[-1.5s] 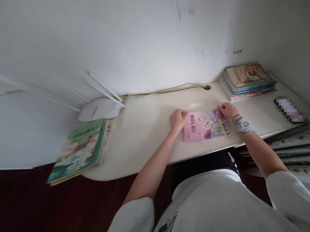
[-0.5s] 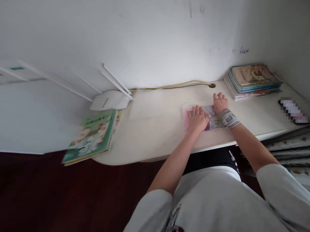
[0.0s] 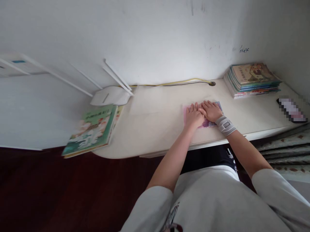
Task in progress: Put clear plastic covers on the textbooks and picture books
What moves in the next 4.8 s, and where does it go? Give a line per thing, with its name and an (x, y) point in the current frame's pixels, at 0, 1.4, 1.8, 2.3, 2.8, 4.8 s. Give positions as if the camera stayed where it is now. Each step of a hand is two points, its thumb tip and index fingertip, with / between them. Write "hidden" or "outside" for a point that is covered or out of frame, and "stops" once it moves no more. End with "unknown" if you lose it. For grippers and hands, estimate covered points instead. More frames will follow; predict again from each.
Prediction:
pink picture book: (203, 115) (201, 114) (203, 111) (203, 116) (206, 117) (247, 72)
left hand: (202, 111)/(201, 104) (188, 105)/(186, 98) (186, 103)/(185, 105) (186, 107)/(182, 108) (190, 109)/(191, 111) (194, 107)/(195, 110)
right hand: (199, 110)/(202, 104) (210, 104)/(210, 101) (219, 98)/(220, 100) (214, 103)/(218, 105) (210, 131)/(208, 117) (251, 73)/(248, 73)

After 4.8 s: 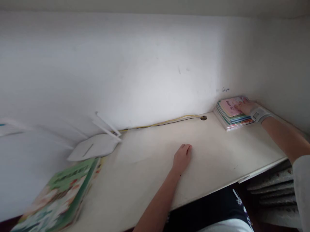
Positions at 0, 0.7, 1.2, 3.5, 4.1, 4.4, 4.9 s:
green picture book: (61, 197) (61, 197) (61, 197) (154, 145) (177, 158) (177, 157) (175, 155)
clear plastic book cover: (138, 146) (139, 145) (140, 136) (187, 149) (190, 154) stops
left hand: (190, 147)/(192, 149) (154, 145)/(146, 141) (145, 142)/(148, 140) (131, 154)/(135, 150) (163, 163)/(163, 155) (162, 171)/(158, 164) (163, 171)/(163, 155)
right hand: (239, 105)/(236, 104) (204, 147)/(203, 139) (205, 146)/(204, 139) (211, 166)/(206, 155) (211, 165)/(206, 155) (208, 165)/(205, 156) (195, 182)/(190, 165)

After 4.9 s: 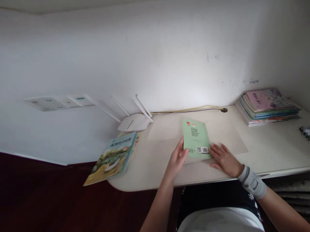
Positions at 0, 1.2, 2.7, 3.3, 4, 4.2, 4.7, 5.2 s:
green picture book: (196, 139) (203, 138) (205, 141) (205, 144) (204, 142) (203, 143) (205, 142) (209, 142)
left hand: (187, 149)/(186, 136) (228, 148)/(230, 142) (219, 125)/(216, 122) (216, 124)/(216, 125) (222, 160)/(221, 143) (219, 159)/(220, 148) (190, 148)/(186, 139) (188, 150)/(180, 139)
right hand: (211, 165)/(208, 150) (239, 147)/(234, 140) (233, 147)/(233, 139) (232, 148)/(232, 138) (230, 150)/(232, 139) (230, 150)/(232, 139) (231, 150)/(231, 141) (231, 151)/(231, 139)

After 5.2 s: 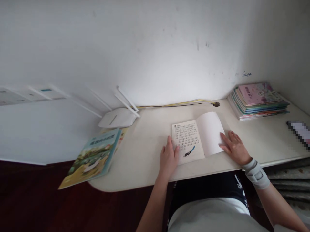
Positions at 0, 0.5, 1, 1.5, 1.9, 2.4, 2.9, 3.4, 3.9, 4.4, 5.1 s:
green picture book: (199, 138) (199, 139) (200, 138) (202, 138) (202, 138) (203, 136) (203, 136) (205, 136) (206, 135) stops
left hand: (177, 147)/(169, 136) (170, 149)/(172, 141) (169, 151)/(172, 143) (174, 147)/(173, 145) (173, 148)/(177, 142) (176, 145)/(179, 143) (174, 141)/(178, 136) (179, 140)/(177, 133) (181, 141)/(177, 132) (184, 143)/(182, 134) (186, 144)/(182, 136)
right hand: (221, 146)/(222, 134) (205, 158)/(204, 141) (206, 158)/(207, 141) (205, 157)/(205, 141) (204, 157)/(204, 141) (205, 156)/(205, 141) (210, 152)/(210, 139) (224, 145)/(228, 134) (225, 144)/(228, 134) (223, 147)/(223, 136) (221, 150)/(221, 137)

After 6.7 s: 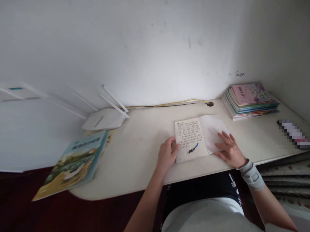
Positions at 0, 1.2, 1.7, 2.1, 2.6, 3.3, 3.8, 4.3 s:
green picture book: (203, 136) (201, 138) (205, 134) (211, 136) (216, 136) (211, 137) (212, 136) (212, 135)
clear plastic book cover: (202, 136) (195, 140) (197, 136) (201, 137) (200, 138) (196, 140) stops
left hand: (178, 145)/(177, 139) (177, 128)/(184, 130) (199, 140)/(192, 127) (201, 142)/(203, 140) (193, 151)/(186, 138) (197, 157)/(187, 141) (197, 158)/(188, 142) (194, 155)/(188, 141)
right hand: (216, 153)/(215, 145) (212, 153)/(209, 146) (230, 142)/(230, 134) (213, 146)/(213, 131) (202, 143)/(200, 133) (193, 147)/(192, 137) (198, 159)/(197, 146) (199, 159)/(196, 145)

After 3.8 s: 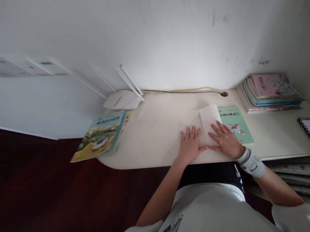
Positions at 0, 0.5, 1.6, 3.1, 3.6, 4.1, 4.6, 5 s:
clear plastic book cover: (209, 128) (209, 126) (207, 128) (203, 129) stops
left hand: (207, 145)/(199, 129) (205, 142)/(199, 129) (203, 140)/(199, 128) (188, 150)/(199, 149) (186, 164)/(200, 151) (184, 159)/(194, 152) (188, 143)/(182, 131) (187, 144)/(181, 131)
right hand: (209, 146)/(208, 133) (210, 146)/(207, 133) (217, 159)/(204, 142) (212, 150)/(208, 136) (212, 151)/(207, 138) (212, 151)/(206, 138) (210, 129)/(209, 112) (211, 131)/(209, 116)

